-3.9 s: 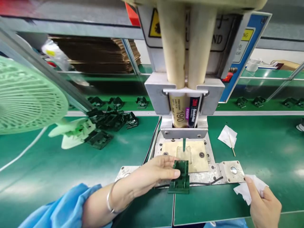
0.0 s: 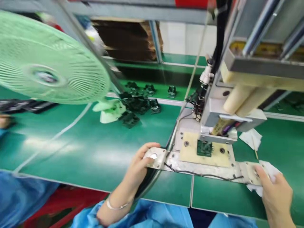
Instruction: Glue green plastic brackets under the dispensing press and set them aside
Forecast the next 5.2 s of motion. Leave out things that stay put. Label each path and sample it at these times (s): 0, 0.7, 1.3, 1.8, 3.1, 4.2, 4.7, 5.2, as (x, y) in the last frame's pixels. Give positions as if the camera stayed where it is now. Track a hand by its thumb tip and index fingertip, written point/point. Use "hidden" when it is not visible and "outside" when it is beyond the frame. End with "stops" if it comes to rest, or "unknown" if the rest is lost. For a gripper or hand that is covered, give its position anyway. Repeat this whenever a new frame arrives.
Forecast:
green plastic bracket: (204, 148) (204, 148) (204, 148) (204, 148) outside (205, 225) (218, 224) (219, 210)
crumpled white wiping cloth: (265, 176) (267, 178) (265, 179) (265, 179) outside hidden outside (232, 226)
left hand: (155, 160)/(158, 148) (157, 157)/(158, 146) (156, 157)/(157, 146) (173, 150)/(169, 134) (216, 221)/outside outside/(205, 192) outside/(213, 209) outside/(213, 199)

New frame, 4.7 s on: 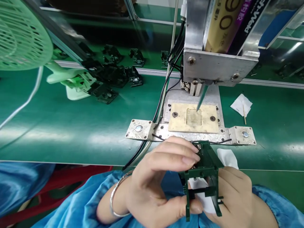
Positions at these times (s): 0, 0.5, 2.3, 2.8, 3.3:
green plastic bracket: (201, 176) (204, 164) hidden hidden hidden
crumpled white wiping cloth: (211, 185) (215, 176) hidden (261, 147) (258, 153)
left hand: (202, 212)/(192, 164) (204, 192)/(193, 155) unknown
right hand: (207, 187)/(207, 204) (213, 180)/(206, 192) unknown

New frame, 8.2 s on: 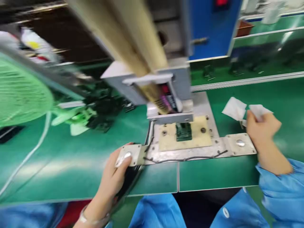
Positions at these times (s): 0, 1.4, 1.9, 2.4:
green plastic bracket: (183, 131) (175, 148) (177, 185) (196, 210)
crumpled white wiping cloth: (258, 113) (254, 115) (238, 149) (205, 221)
left hand: (128, 155)/(130, 146) (179, 134)/(176, 134) (170, 180)/(172, 159) outside/(168, 191)

